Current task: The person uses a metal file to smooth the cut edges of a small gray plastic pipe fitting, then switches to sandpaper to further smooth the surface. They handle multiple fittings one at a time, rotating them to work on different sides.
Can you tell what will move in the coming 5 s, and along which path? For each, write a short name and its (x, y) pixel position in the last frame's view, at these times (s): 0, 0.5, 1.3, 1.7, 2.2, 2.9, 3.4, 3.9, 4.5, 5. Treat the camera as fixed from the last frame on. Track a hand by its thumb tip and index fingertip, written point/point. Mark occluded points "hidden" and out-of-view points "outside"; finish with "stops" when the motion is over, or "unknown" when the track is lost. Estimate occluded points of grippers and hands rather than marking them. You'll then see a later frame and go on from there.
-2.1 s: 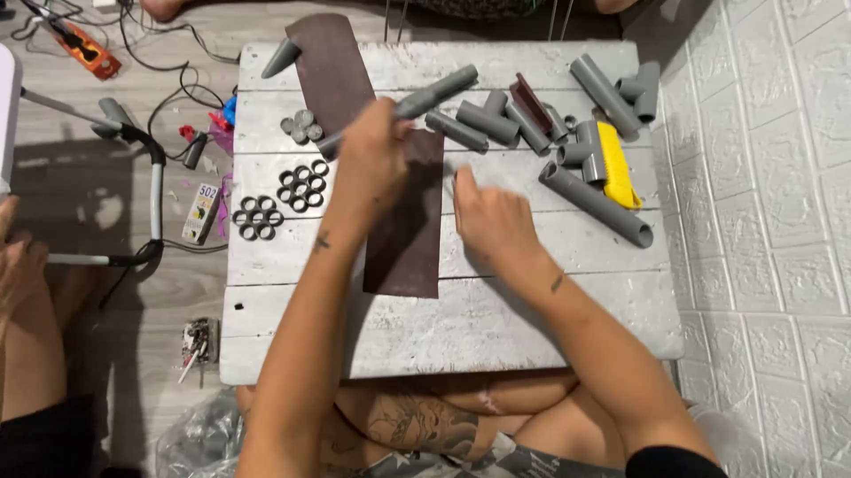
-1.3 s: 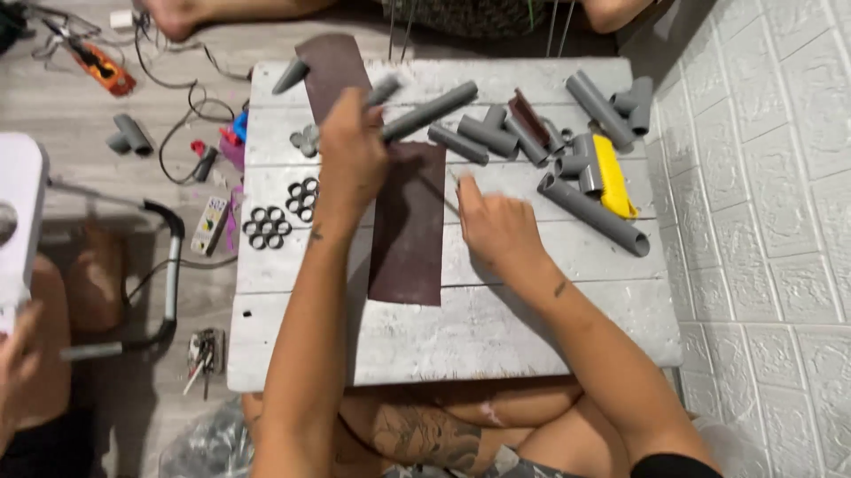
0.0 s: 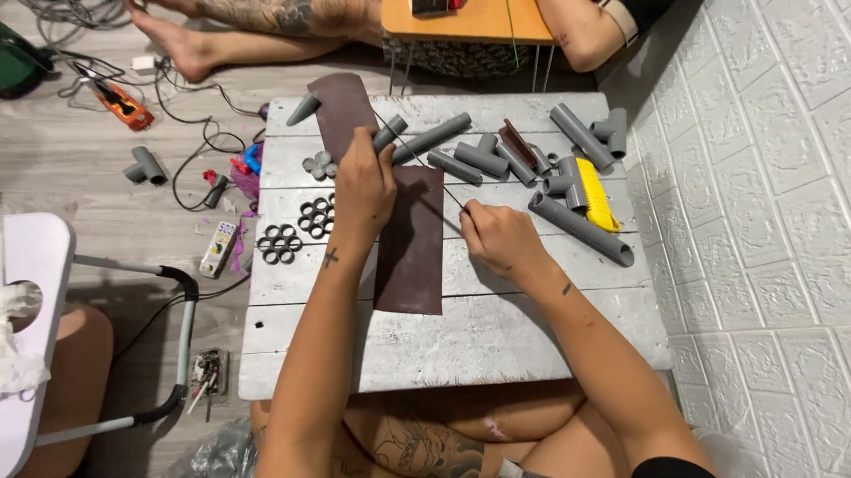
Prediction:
short gray plastic pipe fitting: (383, 135) (393, 136) (330, 112) (456, 262) (482, 328) (490, 322) (488, 320) stops
metal saw blade with black handle: (432, 174) (430, 175) (481, 226) (531, 287) (525, 313) (504, 315) (503, 321) (499, 319) (508, 336) (506, 323)
left hand: (392, 143)/(381, 137) (402, 143)/(388, 142) (337, 116)/(330, 122) (464, 273)/(451, 258) (487, 337)/(478, 324) (492, 329)/(484, 312) (490, 329)/(483, 311) (491, 330)/(483, 312) (492, 327)/(485, 309) (491, 322)/(483, 308)
right hand: (464, 213)/(472, 223) (458, 220)/(463, 232) (505, 251)/(514, 268) (561, 365)/(538, 371) (537, 387)/(531, 396) (519, 389)/(519, 393) (520, 399)/(520, 405) (523, 399)/(521, 396) (531, 416)/(529, 413) (522, 404)/(524, 401)

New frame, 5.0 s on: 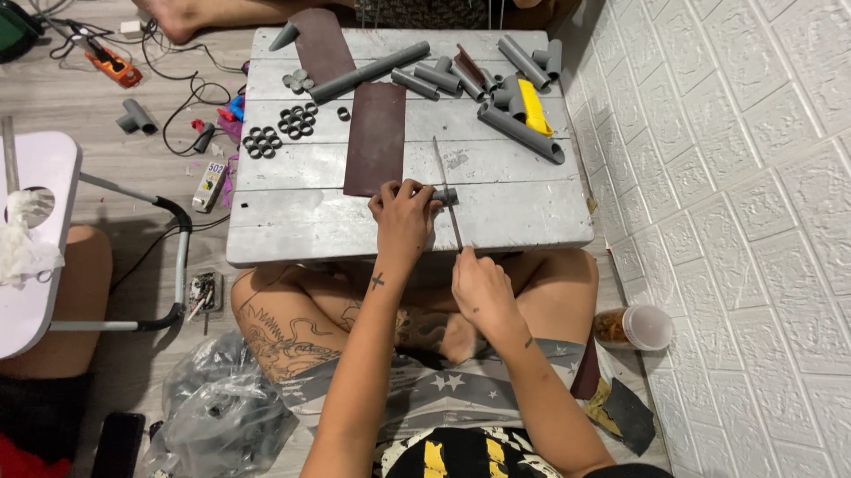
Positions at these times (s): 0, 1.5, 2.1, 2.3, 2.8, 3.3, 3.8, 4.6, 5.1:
metal saw blade with black handle: (448, 197) (444, 188) (442, 181) (458, 224) (459, 224) (460, 228) (464, 234) (451, 205) (473, 249)
right hand: (462, 256)/(468, 265) (458, 241)/(467, 258) (461, 233)/(467, 250) (477, 288)/(486, 303) (479, 284)/(488, 300) (477, 288)/(488, 306) (485, 291)/(495, 310) (469, 257)/(479, 279) (499, 305)/(506, 319)

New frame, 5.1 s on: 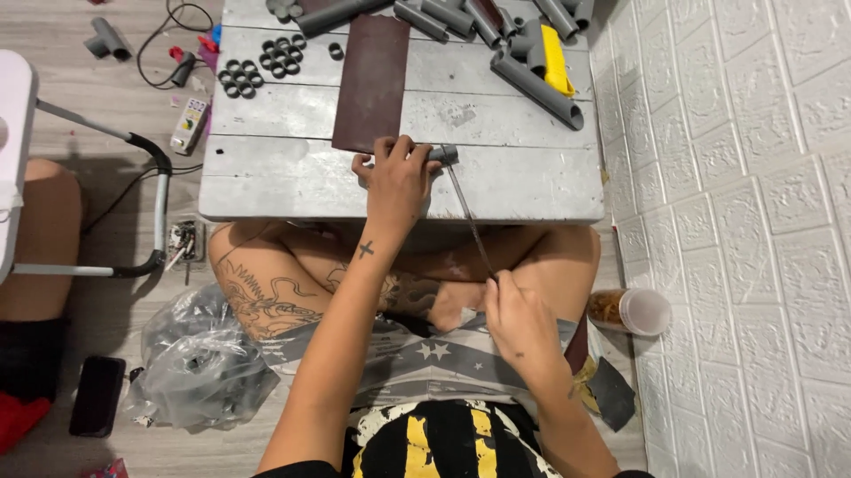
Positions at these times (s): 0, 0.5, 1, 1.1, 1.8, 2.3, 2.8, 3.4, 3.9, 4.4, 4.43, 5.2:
short gray plastic pipe fitting: (436, 155) (443, 157) (443, 159) (442, 157) (437, 154) (438, 141) (400, 25) (410, 47) (416, 55) (405, 47) (397, 44) (399, 59)
metal saw blade with black handle: (469, 219) (469, 219) (448, 144) (451, 159) (463, 205) (444, 134) (404, 10) (428, 83) (434, 102) (429, 109) (426, 117) (422, 113)
left hand: (437, 161)/(428, 152) (434, 165)/(432, 151) (440, 161)/(435, 156) (440, 160)/(433, 154) (434, 161)/(429, 155) (436, 146)/(428, 138) (372, 19)/(375, 22) (388, 39)/(392, 43) (395, 48)/(396, 52) (382, 51)/(384, 49) (384, 51)/(385, 50) (387, 65)/(378, 63)
right hand: (492, 281)/(498, 295) (490, 304)/(498, 301) (468, 224)/(472, 214) (471, 240)/(475, 239) (486, 280)/(493, 284) (463, 212)/(468, 217) (429, 106)/(425, 108) (441, 162)/(441, 163) (447, 180)/(451, 184) (448, 183)/(452, 180) (447, 180)/(452, 177) (437, 177)/(447, 178)

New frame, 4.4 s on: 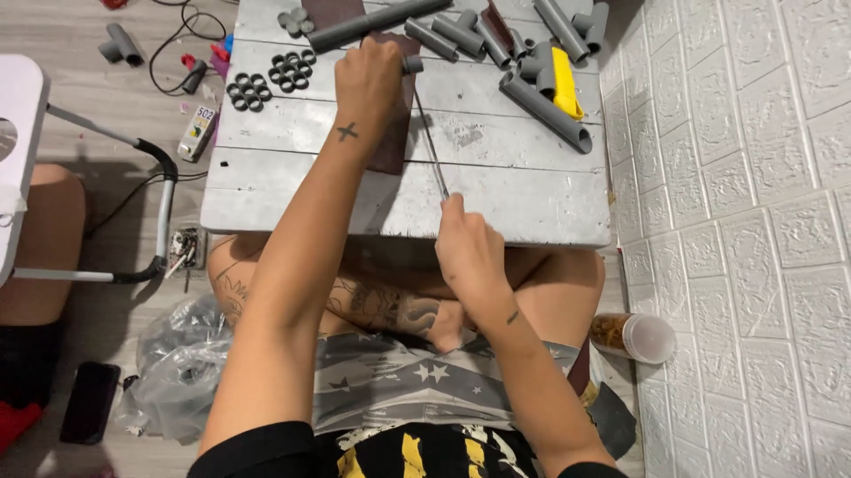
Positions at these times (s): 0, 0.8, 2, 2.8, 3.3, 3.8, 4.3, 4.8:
short gray plastic pipe fitting: (406, 64) (407, 78) (407, 77) (415, 89) (417, 85) (417, 88) (433, 101) (432, 100)
metal saw blade with black handle: (431, 141) (427, 136) (427, 142) (429, 126) (433, 133) (430, 124) (438, 102) (440, 108)
left hand: (392, 70)/(393, 70) (394, 84)/(386, 82) (385, 80)/(385, 85) (395, 96)/(395, 100) (391, 87)/(396, 92) (390, 86)/(394, 96) (412, 112)/(412, 103) (410, 107)/(411, 100)
right hand: (449, 205)/(454, 202) (439, 202)/(449, 202) (445, 214)/(448, 210) (441, 192)/(449, 191) (445, 193)/(448, 196) (442, 193)/(448, 190) (452, 175)/(454, 173) (448, 187)/(454, 168)

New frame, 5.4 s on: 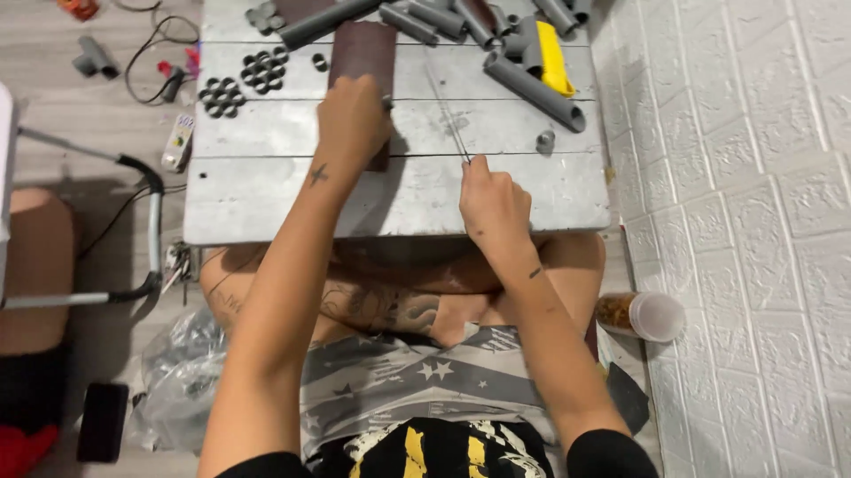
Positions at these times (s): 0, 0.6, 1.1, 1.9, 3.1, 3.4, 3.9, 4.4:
short gray plastic pipe fitting: (386, 105) (387, 139) (371, 156) (336, 150) (411, 41) (399, 36) (412, 59) (408, 65)
metal saw blade with black handle: (449, 117) (439, 100) stops
sandpaper-covered pipe piece: (481, 13) (481, 13) (481, 13) (481, 13) outside (416, 8) (400, 6) outside
small gray pipe offcut: (545, 142) (571, 153) (444, 56) stops
left hand: (377, 112)/(369, 107) (399, 142)/(386, 151) (378, 172)/(385, 150) (340, 158)/(332, 133) (427, 46)/(428, 46) (407, 35)/(409, 43) (421, 60)/(417, 69) (428, 73)/(430, 44)
right hand: (467, 169)/(479, 180) (554, 163)/(542, 147) (439, 118)/(446, 123) (484, 55)/(486, 47) (448, 22)/outside (436, 45)/(418, 6) (432, 45)/(407, 2) (469, 2)/outside

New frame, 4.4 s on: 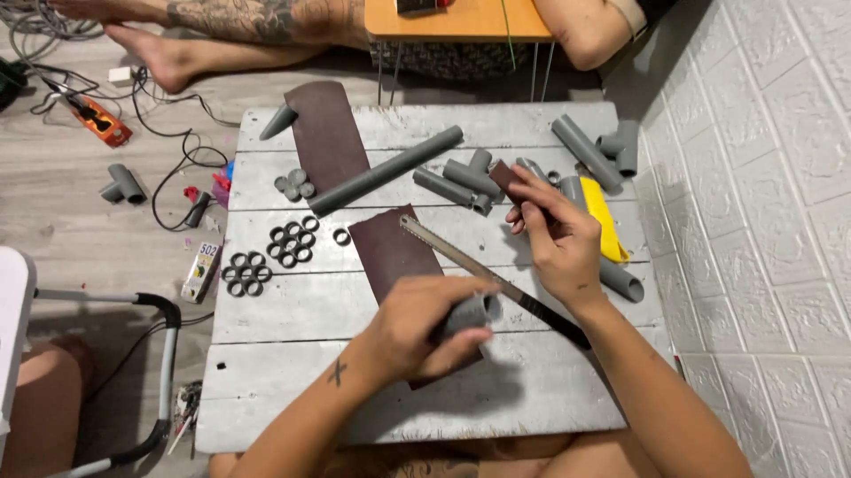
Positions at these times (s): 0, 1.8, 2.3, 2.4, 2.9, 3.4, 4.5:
short gray plastic pipe fitting: (468, 315) (491, 330) (491, 330) (491, 330) (491, 330) hidden (463, 242)
sandpaper-covered pipe piece: (509, 185) (519, 287) (519, 287) (519, 287) (519, 287) hidden (476, 227)
left hand: (494, 331)/(493, 288) (788, 204)/outside (738, 288)/(778, 291) (850, 282)/(827, 303) (694, 176)/(829, 187) (612, 238)/(620, 213) (459, 241)/(456, 231)
right hand: (529, 202)/(513, 185) (792, 403)/(829, 313) (745, 409)/(702, 317) outside/(797, 281) (681, 373)/(713, 289) outside/(800, 250) (482, 245)/(472, 201)

